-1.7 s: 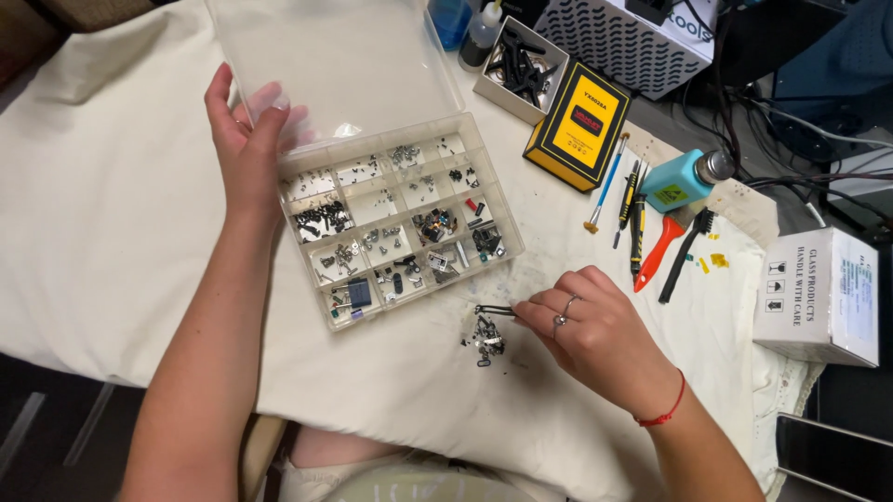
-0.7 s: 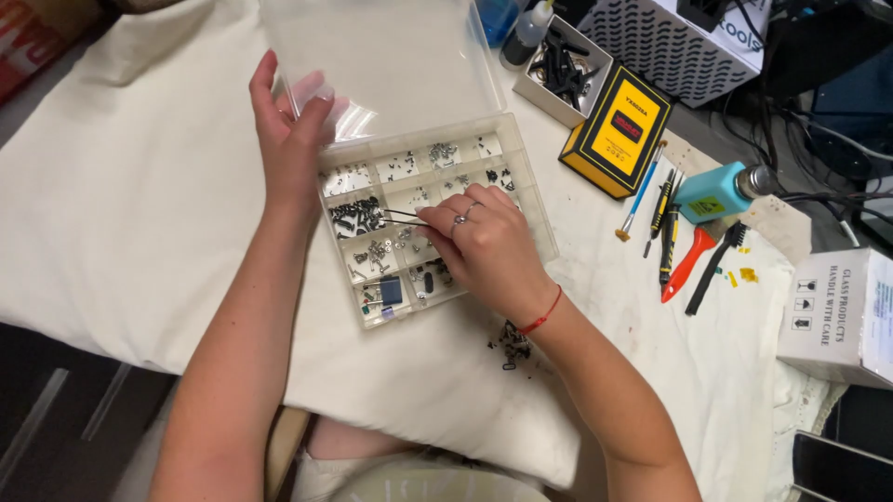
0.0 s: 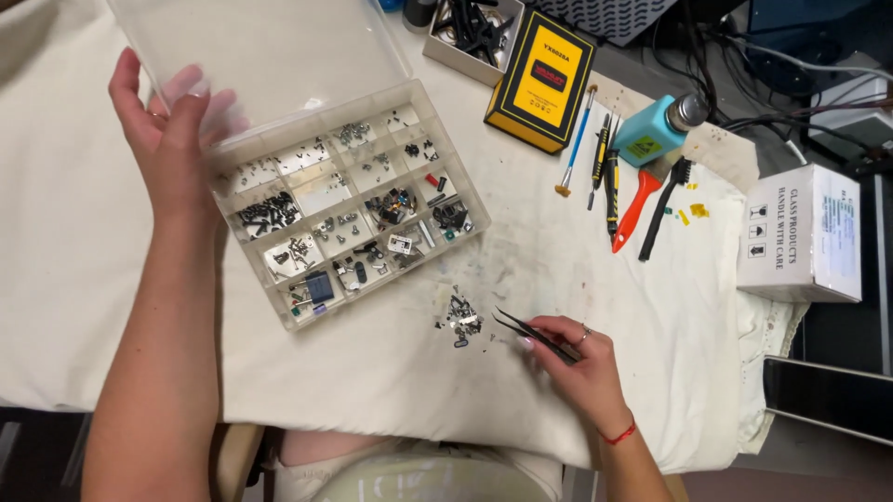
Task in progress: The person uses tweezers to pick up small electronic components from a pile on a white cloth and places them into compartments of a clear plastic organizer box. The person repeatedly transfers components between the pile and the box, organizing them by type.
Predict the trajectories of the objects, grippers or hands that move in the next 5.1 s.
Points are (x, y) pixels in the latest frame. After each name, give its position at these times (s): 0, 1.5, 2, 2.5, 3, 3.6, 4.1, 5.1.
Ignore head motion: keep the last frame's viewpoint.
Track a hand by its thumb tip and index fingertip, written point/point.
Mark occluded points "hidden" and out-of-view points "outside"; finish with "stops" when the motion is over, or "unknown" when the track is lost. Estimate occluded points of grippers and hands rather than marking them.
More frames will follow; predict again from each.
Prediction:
black curved tweezers: (537, 336) (532, 367) (535, 368) (536, 368) (546, 349) (540, 356) (541, 355) (353, 142)
right hand: (526, 345)/(529, 330) (526, 375)/(530, 365) (525, 372)/(529, 368) (524, 373)/(530, 366) (535, 355)/(542, 349) (529, 362)/(537, 354) (530, 361)/(537, 355) (325, 143)/(333, 142)

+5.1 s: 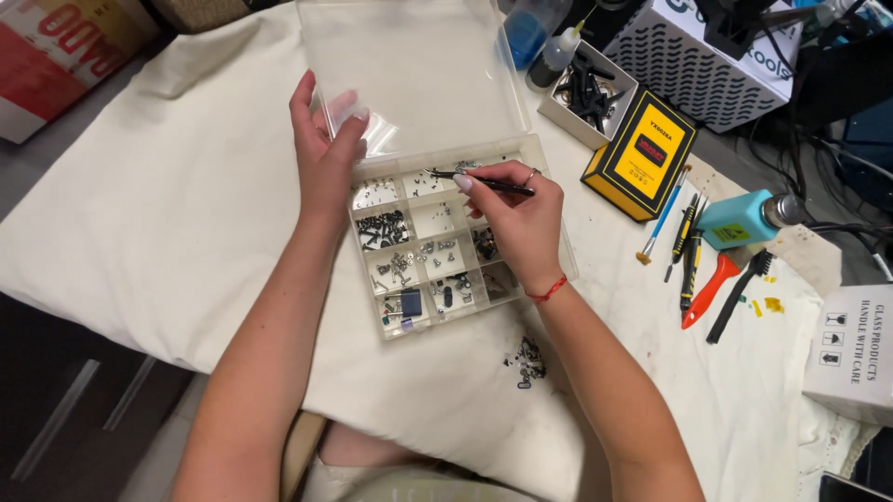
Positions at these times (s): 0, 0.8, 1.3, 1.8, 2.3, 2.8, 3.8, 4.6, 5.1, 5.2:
black curved tweezers: (486, 181) (611, 341) (584, 376) (599, 369) (592, 377) stops
right hand: (462, 178)/(466, 178) (592, 341)/(595, 332) (569, 379)/(575, 369) (582, 369)/(588, 363) (574, 376)/(580, 372) stops

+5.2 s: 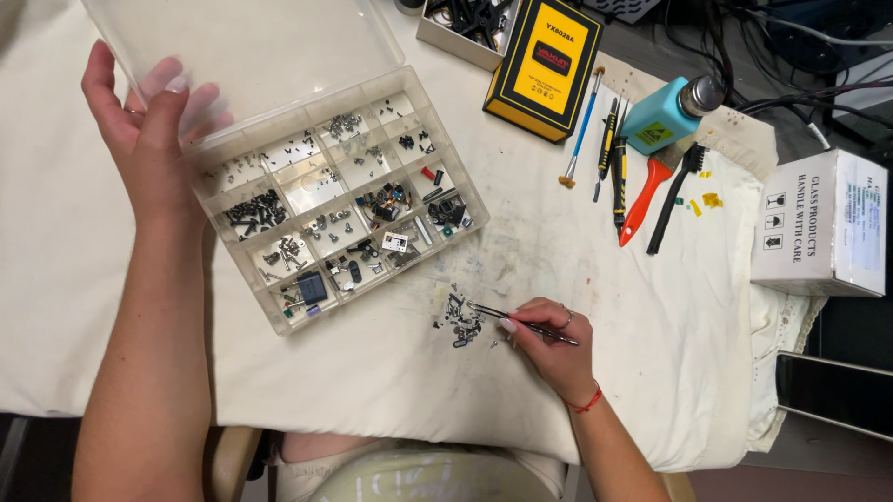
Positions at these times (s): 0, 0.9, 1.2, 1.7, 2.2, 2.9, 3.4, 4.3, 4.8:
black curved tweezers: (526, 325) (404, 267) (420, 274) (534, 319) (524, 323) (517, 283) (359, 139) (534, 291) (516, 320)
right hand: (508, 326)/(510, 321) (373, 268)/(378, 269) (395, 273)/(403, 272) (513, 322)/(520, 312) (505, 326)/(509, 320) (489, 287)/(501, 277) (328, 147)/(338, 135) (510, 285)/(516, 282) (496, 321)/(499, 313)

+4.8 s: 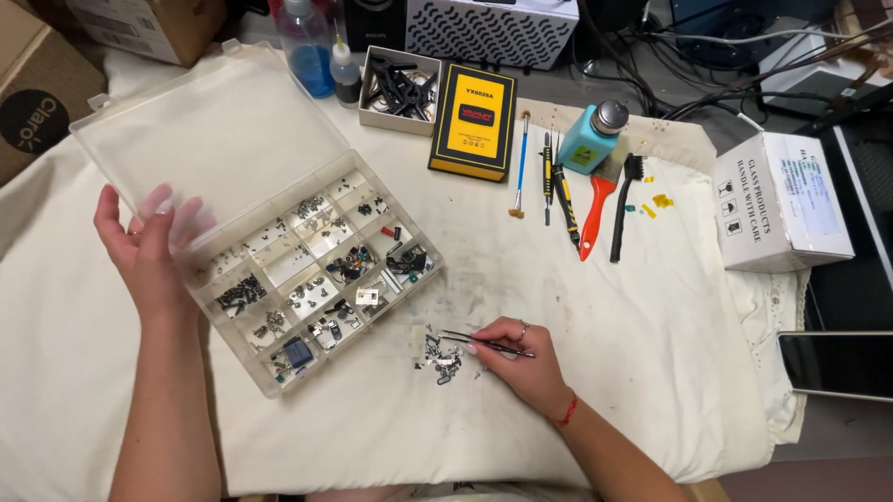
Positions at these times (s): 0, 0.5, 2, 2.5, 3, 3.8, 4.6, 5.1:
black curved tweezers: (488, 344) (490, 345) (315, 230) (453, 278) (492, 356) (463, 329) (458, 310) (461, 313)
small black strip component: hidden hidden hidden hidden hidden (425, 325) (419, 329) (407, 329)
right hand: (471, 348)/(472, 341) (471, 349)/(474, 343) (288, 233)/(292, 221) (426, 280)/(432, 270) (472, 358)/(476, 352) (444, 336)/(450, 339) (438, 319)/(445, 325) (442, 322)/(443, 320)

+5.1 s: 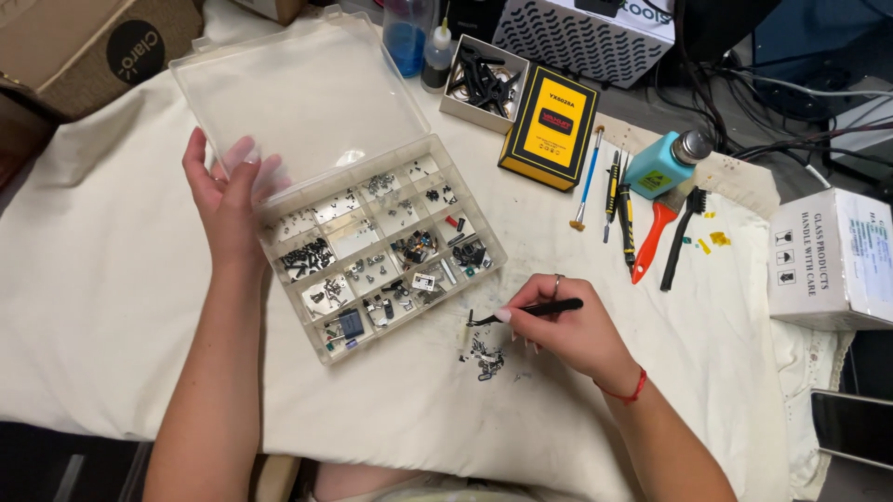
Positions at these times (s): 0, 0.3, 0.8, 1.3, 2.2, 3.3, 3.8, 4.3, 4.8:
black curved tweezers: (527, 311) (473, 270) (336, 236) (322, 240) (552, 321) (558, 353) (549, 330) (505, 221) (444, 220)
small black strip component: (470, 318) (408, 284) hidden hidden hidden hidden hidden hidden hidden
right hand: (507, 317)/(507, 315) (442, 281)/(444, 278) (317, 252)/(319, 253) (303, 258)/(306, 257) (530, 320)/(533, 318) (539, 352)/(541, 354) (533, 326)/(535, 332) (483, 223)/(486, 223) (415, 230)/(421, 221)

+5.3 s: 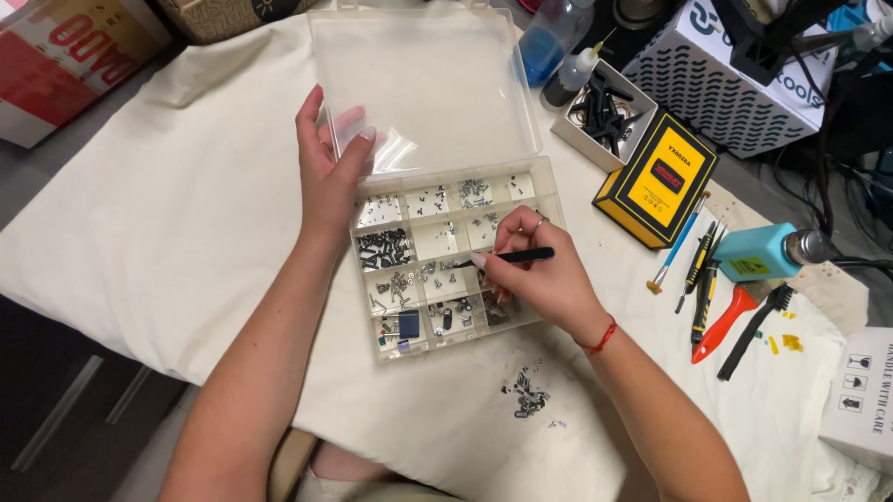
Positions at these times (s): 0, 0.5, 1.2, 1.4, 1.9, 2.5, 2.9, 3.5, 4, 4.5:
black curved tweezers: (505, 258) (485, 269) (614, 356) (617, 376) (602, 406) (592, 405) (596, 416) (595, 409) (595, 410) (615, 380)
right hand: (477, 258)/(504, 252) (463, 271)/(481, 266) (591, 341)/(605, 339) (601, 364)/(609, 366) (588, 398)/(585, 395) (568, 407)/(572, 394) (568, 416)/(574, 407) (573, 408)/(576, 404) (571, 409)/(573, 406) (591, 379)/(592, 375)

